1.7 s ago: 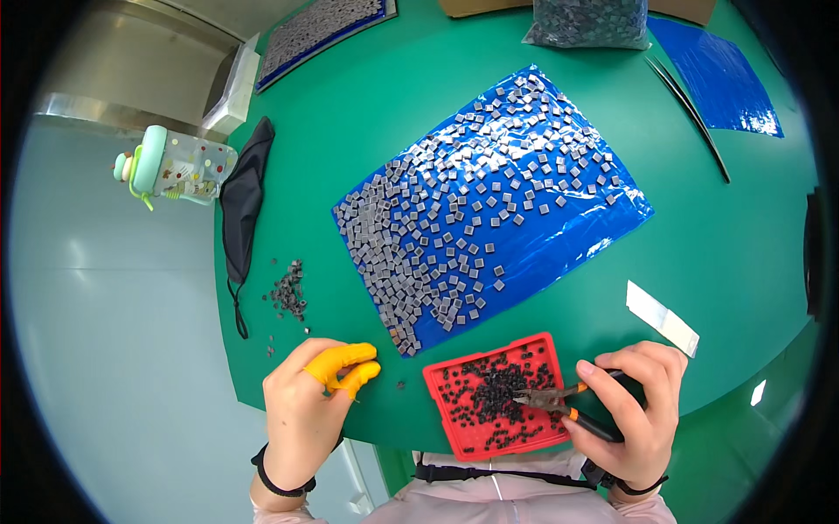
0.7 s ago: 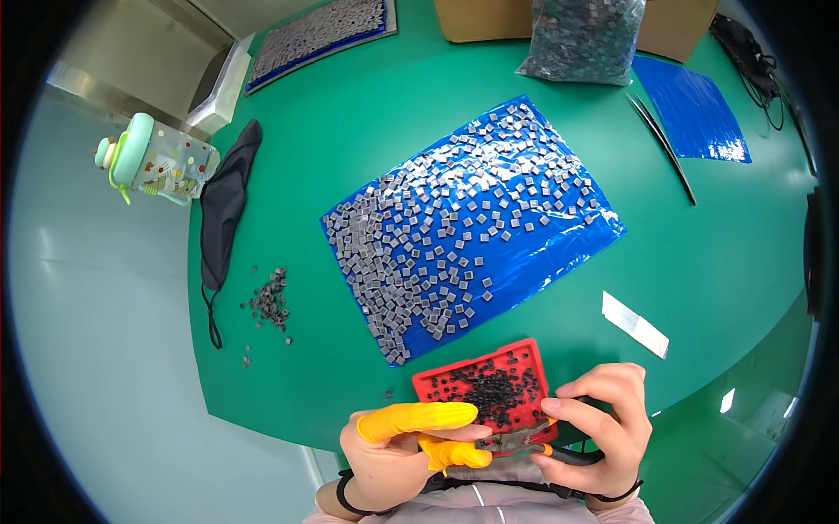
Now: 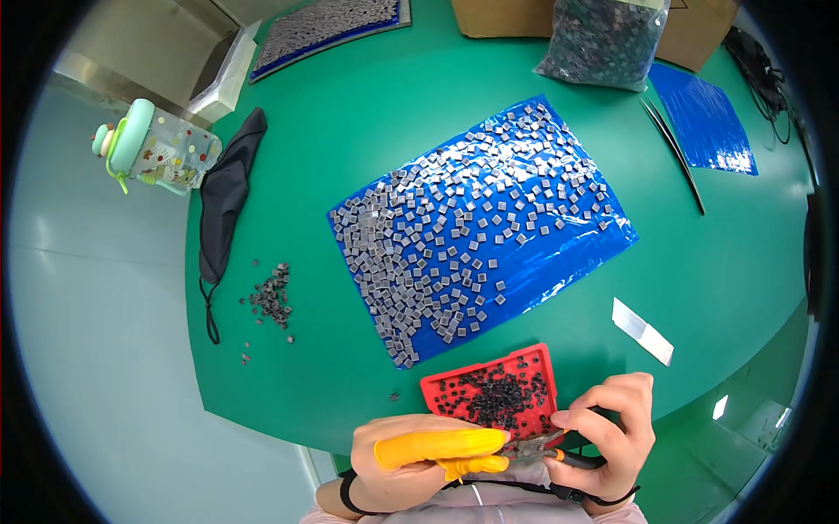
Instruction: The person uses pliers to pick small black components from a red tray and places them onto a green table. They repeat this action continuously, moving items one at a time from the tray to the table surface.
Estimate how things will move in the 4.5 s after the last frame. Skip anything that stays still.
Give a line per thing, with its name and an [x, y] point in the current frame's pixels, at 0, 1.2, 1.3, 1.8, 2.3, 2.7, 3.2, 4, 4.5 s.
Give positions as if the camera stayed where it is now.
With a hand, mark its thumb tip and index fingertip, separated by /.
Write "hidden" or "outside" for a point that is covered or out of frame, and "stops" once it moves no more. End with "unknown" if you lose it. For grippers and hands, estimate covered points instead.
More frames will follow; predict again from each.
pliers with black and orange handles: [548, 447] [537, 473] [538, 479] [553, 469] [552, 467] [552, 466] [559, 412] [551, 427] [553, 429]
small dark square component: [503, 452] [484, 488] [484, 492] [503, 482] [498, 477] [501, 480] [468, 420] [416, 320] hidden
left hand: [471, 452]/[485, 430] [472, 489]/[483, 475] [470, 490]/[479, 478] [481, 485]/[477, 471] [493, 478]/[484, 453] [479, 473]/[474, 464] [385, 432]/[388, 423] [369, 355]/[395, 320] [378, 354]/[405, 316]
right hand: [535, 461]/[560, 421] [523, 489]/[541, 453] [524, 491]/[541, 458] [531, 485]/[558, 446] [533, 481]/[559, 440] [532, 483]/[556, 440] [563, 434]/[579, 390] [556, 443]/[566, 396] [556, 447]/[567, 400]

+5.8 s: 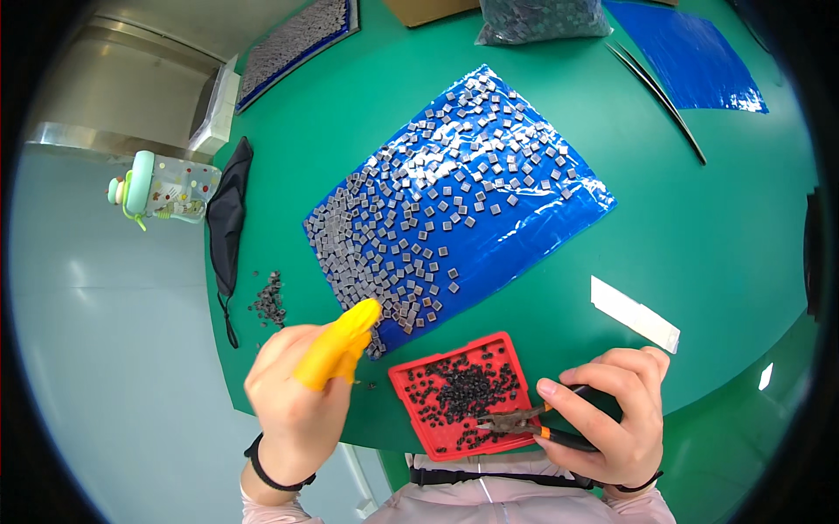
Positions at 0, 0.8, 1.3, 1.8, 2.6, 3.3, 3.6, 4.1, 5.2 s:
pliers with black and orange handles: [536, 422] [553, 385] [558, 383] [560, 386] [546, 405] [502, 447] [501, 449] [509, 452] [513, 458]
small bunch of dark components: hidden hidden [301, 323] [339, 363] stops
left hand: [341, 355]/[346, 321] [255, 344]/[249, 314] [314, 340]/[300, 321] [327, 389]/[318, 373] [359, 410]/[347, 409] [420, 430]/[413, 391] [422, 439]/[415, 403] [423, 443]/[430, 406] [438, 460]/[436, 440]
right hand: [550, 439]/[546, 391] [566, 415]/[568, 366] [569, 411]/[571, 363] [566, 414]/[573, 363] [546, 429]/[558, 378] [494, 458]/[503, 413] [491, 463]/[498, 415] [497, 463]/[509, 421] [491, 471]/[516, 433]

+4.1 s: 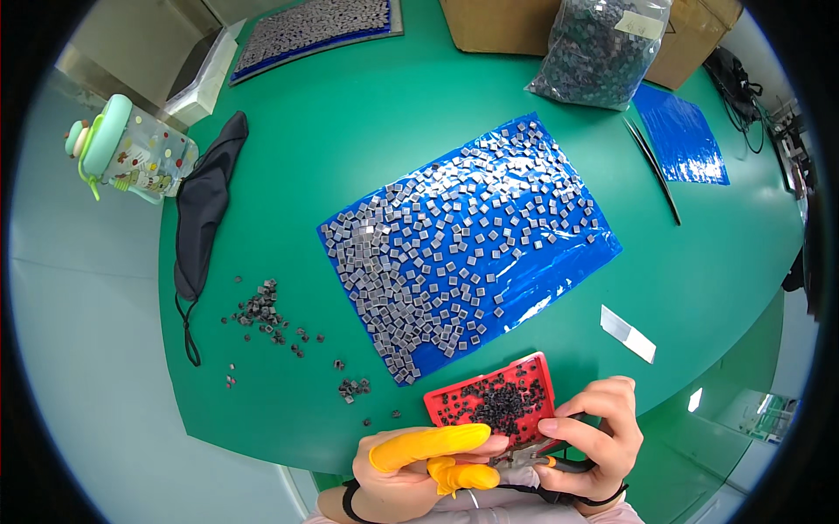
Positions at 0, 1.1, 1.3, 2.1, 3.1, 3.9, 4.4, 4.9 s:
pliers with black and orange handles: [541, 455] [543, 460] [543, 461] [543, 465] [555, 453] [562, 411] [559, 419] [557, 420]
small dark square component: [492, 462] [494, 467] [494, 468] [497, 476] [483, 457] [421, 379] [411, 361] hidden
left hand: [462, 461]/[458, 426] [484, 474]/[478, 456] [484, 473]/[483, 456] [493, 472]/[497, 457] [460, 452]/[476, 458] [397, 414]/[395, 391] [395, 412]/[391, 386] [360, 404]/[354, 379]
right hand: [525, 467]/[543, 426] [521, 476]/[543, 437] [520, 480]/[543, 439] [524, 480]/[544, 439] [535, 469]/[563, 426] [563, 428]/[577, 390] [563, 433]/[575, 397] [560, 436]/[571, 398]

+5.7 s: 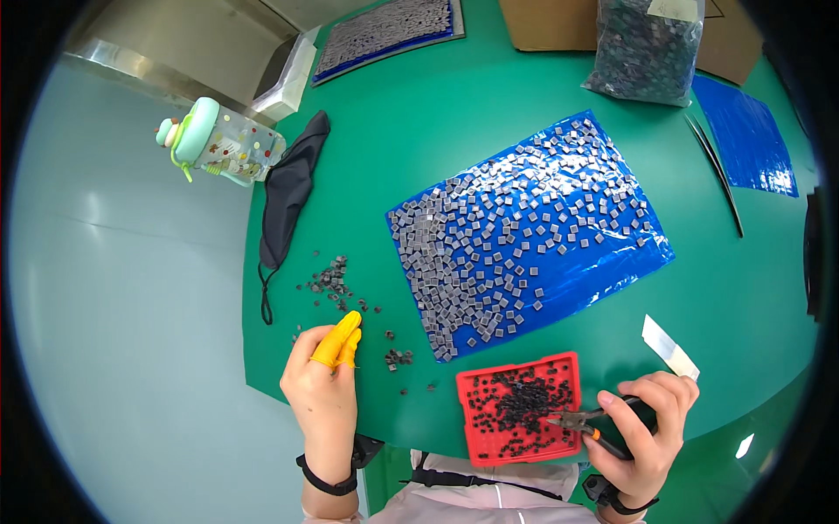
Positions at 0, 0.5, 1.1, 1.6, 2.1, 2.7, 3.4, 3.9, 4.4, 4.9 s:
pliers with black and orange handles: [587, 422] [587, 419] [575, 463] [549, 458] [548, 459] [546, 477] [536, 474] [544, 455] [536, 473] [540, 475]
small dark square component: hidden hidden [509, 453] [504, 452] [501, 452] [497, 473] [487, 468] [496, 447] [484, 468] [483, 464]
left hand: [342, 343]/[340, 323] [350, 365]/[343, 358] [497, 442]/[502, 432] [483, 430]/[477, 426] [478, 432]/[470, 426] [494, 453]/[496, 442] [482, 457]/[491, 450] [493, 434]/[481, 409] [482, 464]/[482, 447] [476, 469]/[493, 448]
right hand: [591, 445]/[609, 402] [590, 443]/[607, 399] [554, 475]/[586, 435] [537, 471]/[562, 430] [537, 467]/[562, 431] [529, 484]/[544, 447] [522, 482]/[532, 446] [533, 468]/[552, 432] [522, 480]/[536, 444] [521, 482]/[543, 450]

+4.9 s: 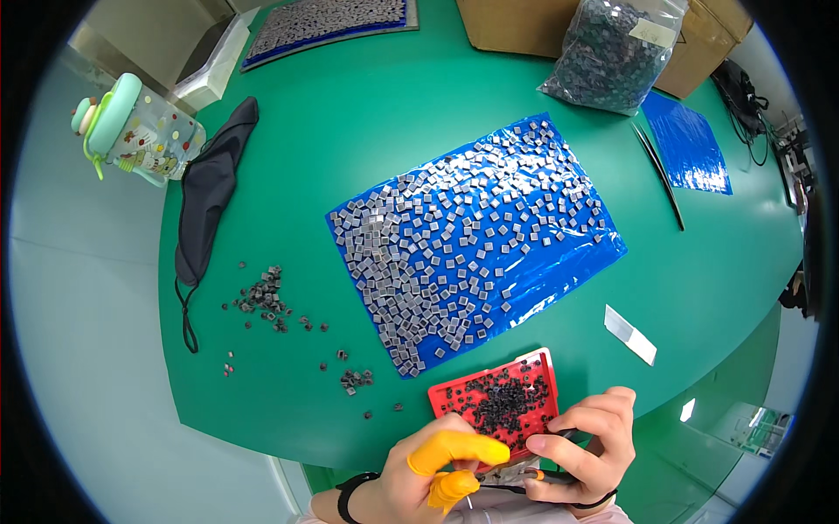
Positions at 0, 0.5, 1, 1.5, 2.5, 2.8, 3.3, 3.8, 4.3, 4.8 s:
pliers with black and orange handles: [532, 469] [535, 464] [559, 452] [548, 413] [544, 413] [544, 409] [550, 426] [549, 454] [548, 446] [556, 454]
small dark square component: [481, 474] [487, 474] [476, 470] [418, 372] hidden hidden hidden hidden hidden hidden
left hand: [481, 482]/[482, 455] [469, 471]/[453, 458] [468, 477]/[467, 452] [388, 398]/[399, 375] [299, 389]/[301, 362] [296, 384]/[289, 360] [350, 439]/[340, 430] [489, 461]/[487, 442] [459, 455]/[468, 441] [482, 465]/[499, 440]
right hand: [513, 480]/[530, 446] [517, 475]/[533, 437] [541, 464]/[567, 426] [547, 436]/[562, 392] [550, 431]/[559, 392] [549, 431]/[561, 388] [549, 443]/[565, 402] [536, 470]/[550, 427] [537, 459]/[551, 421] [539, 470]/[557, 430]

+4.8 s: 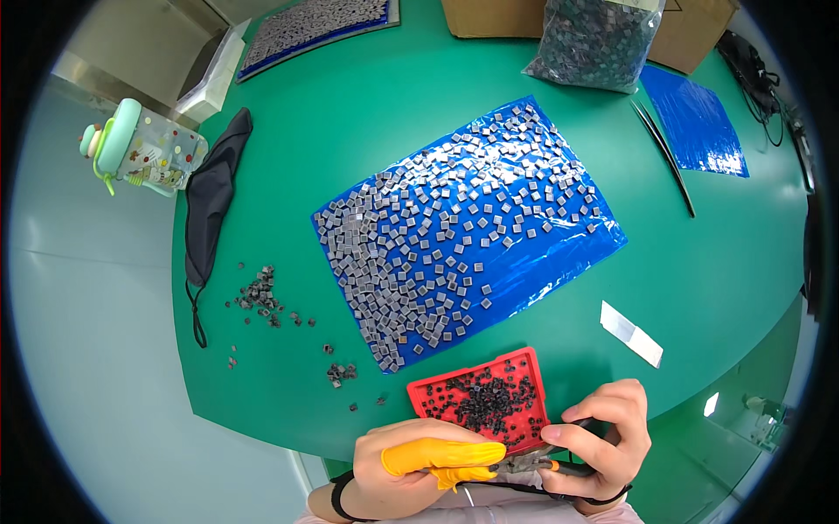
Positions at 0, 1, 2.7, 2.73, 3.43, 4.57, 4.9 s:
pliers with black and orange handles: [545, 460] [541, 468] [542, 416] stops
small dark square component: [496, 468] [497, 478] [398, 351] [396, 351] [393, 351] hidden hidden
left hand: [468, 465]/[483, 441] [475, 475]/[465, 466] [352, 385]/[375, 350] [350, 385]/[373, 349] [349, 389]/[369, 351] [347, 382]/[354, 356] [348, 388]/[366, 354]
right hand: [527, 474]/[547, 434] [519, 484]/[541, 442] [548, 438]/[558, 394] stops

